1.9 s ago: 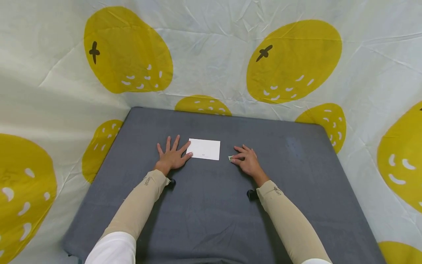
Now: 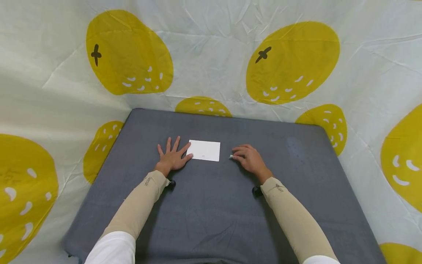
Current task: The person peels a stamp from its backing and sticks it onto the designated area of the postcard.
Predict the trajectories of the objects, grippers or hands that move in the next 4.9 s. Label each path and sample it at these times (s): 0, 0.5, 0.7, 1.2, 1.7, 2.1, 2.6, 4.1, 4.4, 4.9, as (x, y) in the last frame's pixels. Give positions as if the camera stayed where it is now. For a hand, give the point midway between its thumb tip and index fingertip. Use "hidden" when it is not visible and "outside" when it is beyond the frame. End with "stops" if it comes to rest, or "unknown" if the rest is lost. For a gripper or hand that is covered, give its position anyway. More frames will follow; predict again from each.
small green stamp with white backing: (232, 156) (233, 153) (233, 151) (233, 148) (234, 146) (234, 144) (235, 140) (235, 132) (235, 132) (232, 134)
right hand: (238, 157) (239, 151) (239, 150) (240, 149) (240, 146) (241, 145) (242, 140) (242, 132) (241, 132) (238, 133)

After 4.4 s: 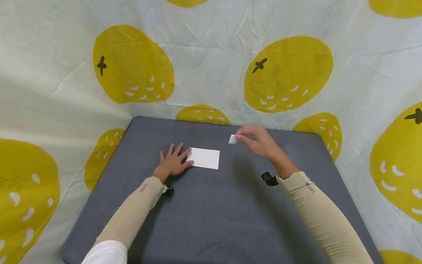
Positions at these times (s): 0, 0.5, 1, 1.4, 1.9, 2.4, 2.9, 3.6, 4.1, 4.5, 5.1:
small green stamp with white backing: (233, 139) (230, 142) (227, 142) (225, 144) (222, 143) (220, 144) (216, 144) (216, 143) (217, 146) stops
right hand: (239, 139) (236, 140) (233, 141) (230, 143) (227, 142) (224, 142) (221, 143) (221, 142) (221, 144) stops

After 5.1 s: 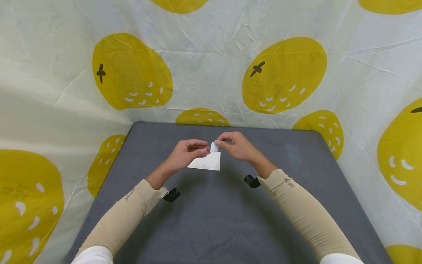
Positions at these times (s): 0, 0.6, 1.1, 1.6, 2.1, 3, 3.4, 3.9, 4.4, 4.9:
small green stamp with white backing: (214, 147) (214, 148) (214, 148) (215, 146) (214, 144) (215, 147) (213, 145) (215, 144) (216, 137) (215, 136)
left hand: (212, 149) (215, 151) (216, 151) (217, 149) (216, 147) (218, 145) (217, 147) (218, 146) (217, 139) (217, 137)

